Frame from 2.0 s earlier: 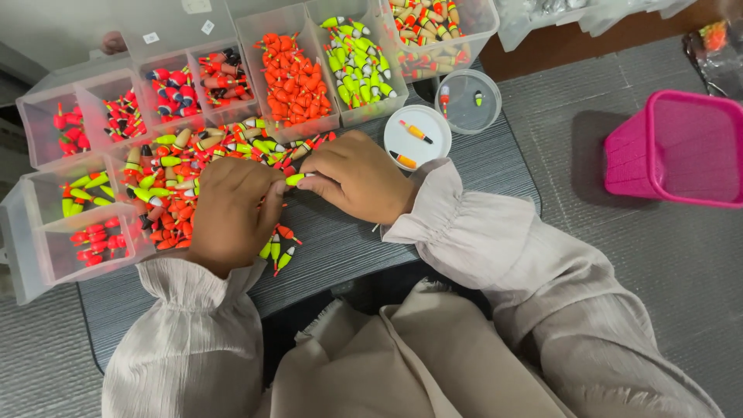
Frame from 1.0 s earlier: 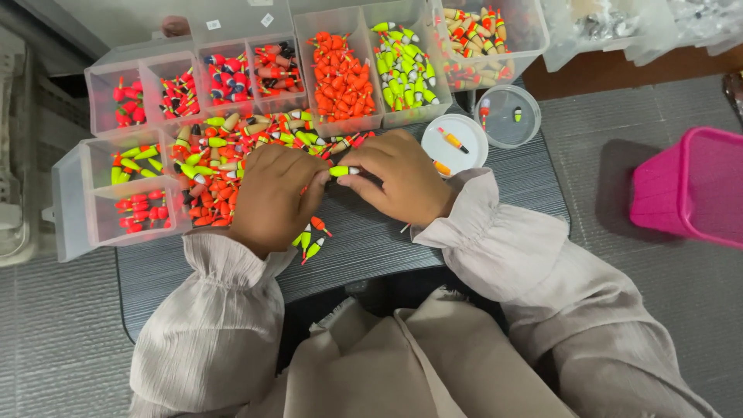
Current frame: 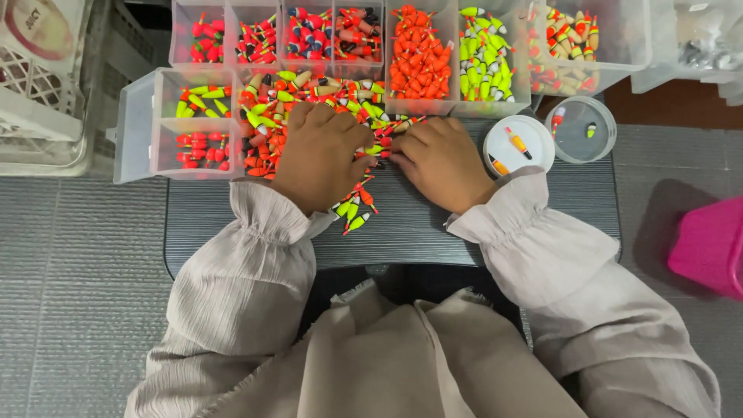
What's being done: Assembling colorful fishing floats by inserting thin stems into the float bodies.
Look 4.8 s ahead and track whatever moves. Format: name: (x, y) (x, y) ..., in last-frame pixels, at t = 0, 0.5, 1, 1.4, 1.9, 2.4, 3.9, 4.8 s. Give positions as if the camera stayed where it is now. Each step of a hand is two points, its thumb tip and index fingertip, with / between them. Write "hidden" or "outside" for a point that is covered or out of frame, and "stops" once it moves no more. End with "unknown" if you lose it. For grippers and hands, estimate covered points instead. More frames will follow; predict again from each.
left hand: (370, 161)/(367, 144) (389, 145)/(386, 142) (393, 146)/(391, 138) (396, 145)/(392, 137) (399, 145)/(395, 139) (397, 144)/(393, 139) (392, 146)/(392, 137) (353, 111)/(355, 97)
right hand: (390, 158)/(397, 147) (405, 143)/(406, 136) (403, 144)/(409, 134) (403, 144)/(407, 136) (408, 147)/(414, 145) (401, 151)/(411, 136) (405, 145)/(409, 138) (381, 158)/(383, 154)

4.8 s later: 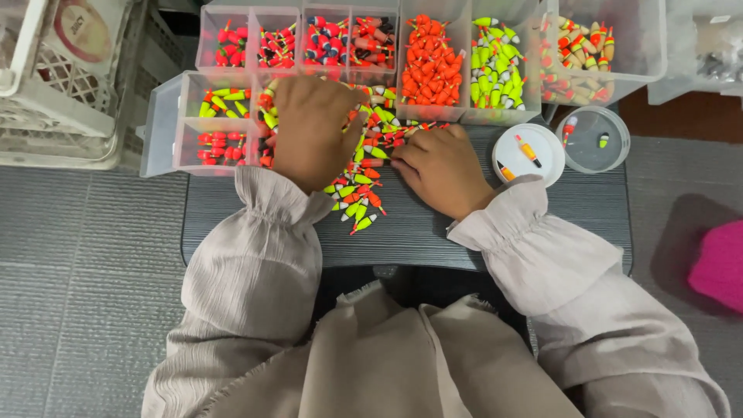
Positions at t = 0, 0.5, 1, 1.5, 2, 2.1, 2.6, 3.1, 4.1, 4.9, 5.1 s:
salmon-red float with black tip: (373, 163) (372, 166) (391, 139) (401, 139) (402, 142) (403, 140) (410, 148) (412, 148) (415, 147) hidden hidden
left hand: (366, 114)/(368, 101) (362, 164)/(356, 155) (366, 133)/(365, 130) (382, 134)/(386, 134) (389, 140)/(386, 136) (387, 140)/(384, 135) (392, 145)/(388, 155) (395, 141)/(394, 151) (402, 141)/(404, 143) (353, 79)/(352, 61) (367, 138)/(374, 126)
right hand: (392, 161)/(394, 157) (381, 173)/(386, 160) (403, 144)/(407, 131) (406, 147)/(410, 132) (412, 146)/(416, 141) (404, 154)/(412, 128) (423, 151)/(425, 134) (432, 145)/(436, 146) (424, 149)/(423, 137) (419, 145)/(421, 123) (401, 157)/(403, 142)

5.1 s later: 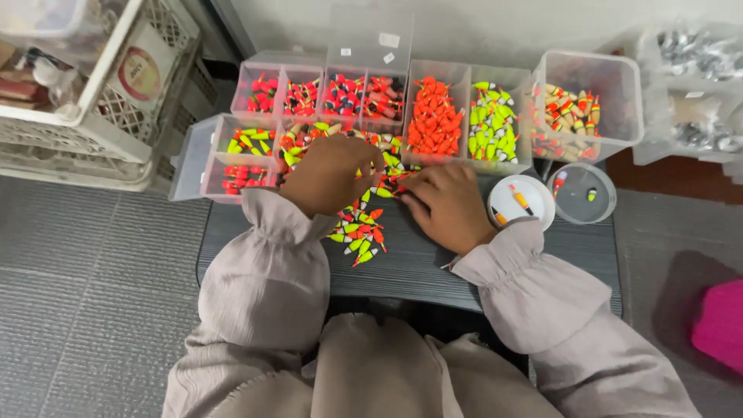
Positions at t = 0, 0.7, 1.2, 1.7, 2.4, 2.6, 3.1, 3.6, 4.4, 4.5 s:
yellow float body: hidden (409, 186) (420, 177) (418, 176) (419, 180) (423, 175) (419, 185) (434, 194) (438, 184) (427, 195)
pile of mixed colorful floats: (337, 145) (337, 145) (337, 145) (337, 145) (337, 145) (337, 145) (337, 145) (336, 156) (325, 178) (329, 180)
left hand: (371, 179)/(377, 169) (400, 183)/(400, 180) (416, 182)/(413, 168) (416, 180)/(414, 162) (414, 179)/(414, 168) (415, 176)/(417, 164) (385, 188)/(410, 180) (361, 202)/(335, 161) (373, 254)/(317, 194) (376, 269)/(319, 208)
right hand: (401, 198)/(403, 184) (416, 190)/(418, 185) (433, 183)/(427, 183) (432, 183)/(432, 186) (431, 185)/(429, 186) (439, 181)/(436, 183) (422, 193)/(422, 179) (439, 201)/(428, 187) (437, 190)/(440, 181) (425, 200)/(428, 190)

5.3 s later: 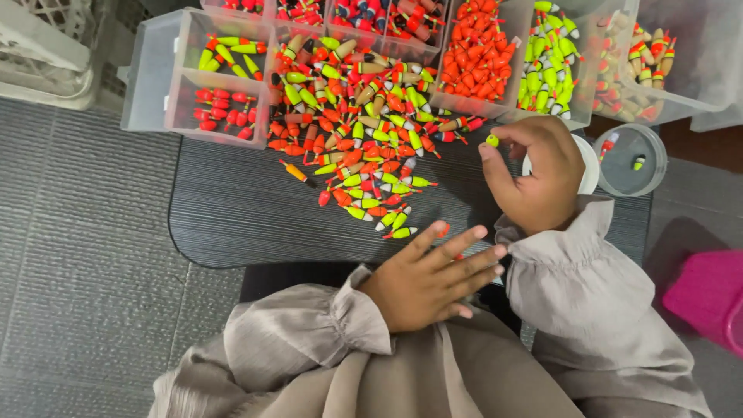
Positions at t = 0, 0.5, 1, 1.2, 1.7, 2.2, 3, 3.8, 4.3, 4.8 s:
yellow float body: (492, 140) (502, 150) (454, 204) (456, 200) (452, 198) (455, 198) (450, 204) stops
left hand: (471, 312)/(501, 268) (460, 257)/(453, 190) (448, 209)/(440, 197) (453, 200)/(465, 185) (454, 199)/(459, 189) (458, 199)/(461, 189) (452, 202)/(453, 199) (450, 197)/(449, 194) stops
right hand: (488, 140)/(497, 135) (499, 151)/(504, 142) (464, 214)/(461, 198) (720, 13)/(719, 15) (625, 79)/(613, 84) (707, 117)/(737, 88) (660, 28)/(632, 10) (640, 16)/(617, 24) (617, 47)/(612, 44) (606, 41)/(609, 32)

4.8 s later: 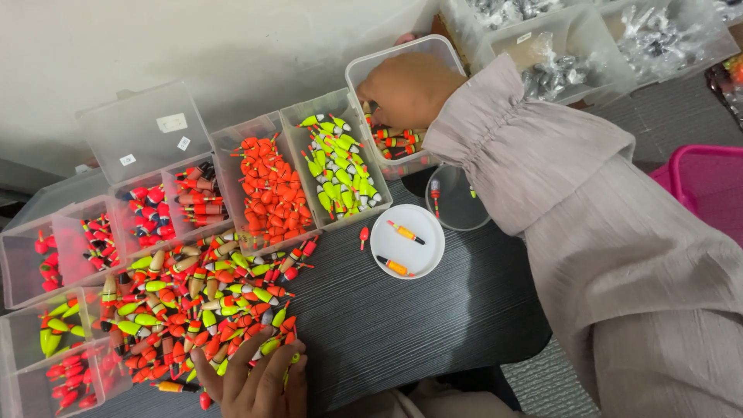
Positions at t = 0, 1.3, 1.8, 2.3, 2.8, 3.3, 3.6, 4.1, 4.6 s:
yellow float body: (295, 359) (243, 391) (275, 346) (262, 409) (324, 370) (333, 360) (345, 350) (330, 345) (333, 347)
tan float with orange top: hidden (293, 387) (306, 366) outside (342, 363) (345, 361) (351, 358) hidden hidden
thin float stem: hidden (312, 382) (377, 338) (343, 372) (307, 383) (324, 365) (323, 360) (321, 352) (326, 350)
left hand: (296, 352)/(296, 347) (272, 386)/(259, 393) (294, 344)/(289, 351) outside/(280, 414) (331, 362)/(321, 328) (329, 361)/(332, 323) (339, 359)/(339, 329) (321, 349)/(326, 335) (319, 349)/(322, 340)
right hand: (380, 118)/(380, 107) (308, 413)/(300, 356) (388, 360)/(381, 342) (347, 370)/(334, 361) (326, 373)/(314, 371) (342, 358)/(330, 354) (351, 364)/(334, 354) (328, 355)/(329, 344) (327, 351)/(335, 350)

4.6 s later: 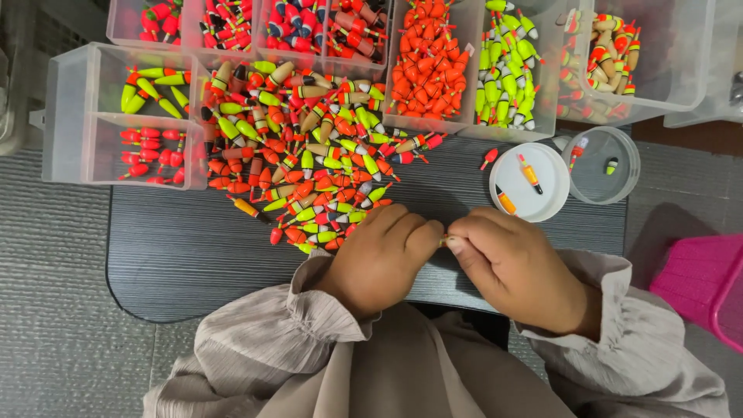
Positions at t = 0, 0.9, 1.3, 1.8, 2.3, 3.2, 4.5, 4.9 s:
yellow float body: (443, 242) (188, 262) hidden hidden hidden hidden (335, 255) (314, 269)
tan float with orange top: hidden (207, 246) hidden hidden hidden hidden (347, 247) (328, 257)
thin float stem: (449, 240) (426, 166) hidden hidden hidden hidden (427, 165) (406, 193)
left hand: (425, 238)/(436, 230) (189, 271)/(241, 239) (366, 284)/(371, 278) (347, 258)/(345, 247) (320, 250)/(335, 242) (323, 245)/(341, 237) (313, 254)/(340, 238) (324, 258)/(328, 246)
right hand: (455, 241)/(454, 245) (435, 172)/(439, 168) (414, 218)/(387, 212) (423, 202)/(392, 189) (446, 181)/(413, 142) (410, 166)/(385, 132) (435, 170)/(443, 170) (429, 164)/(428, 160)

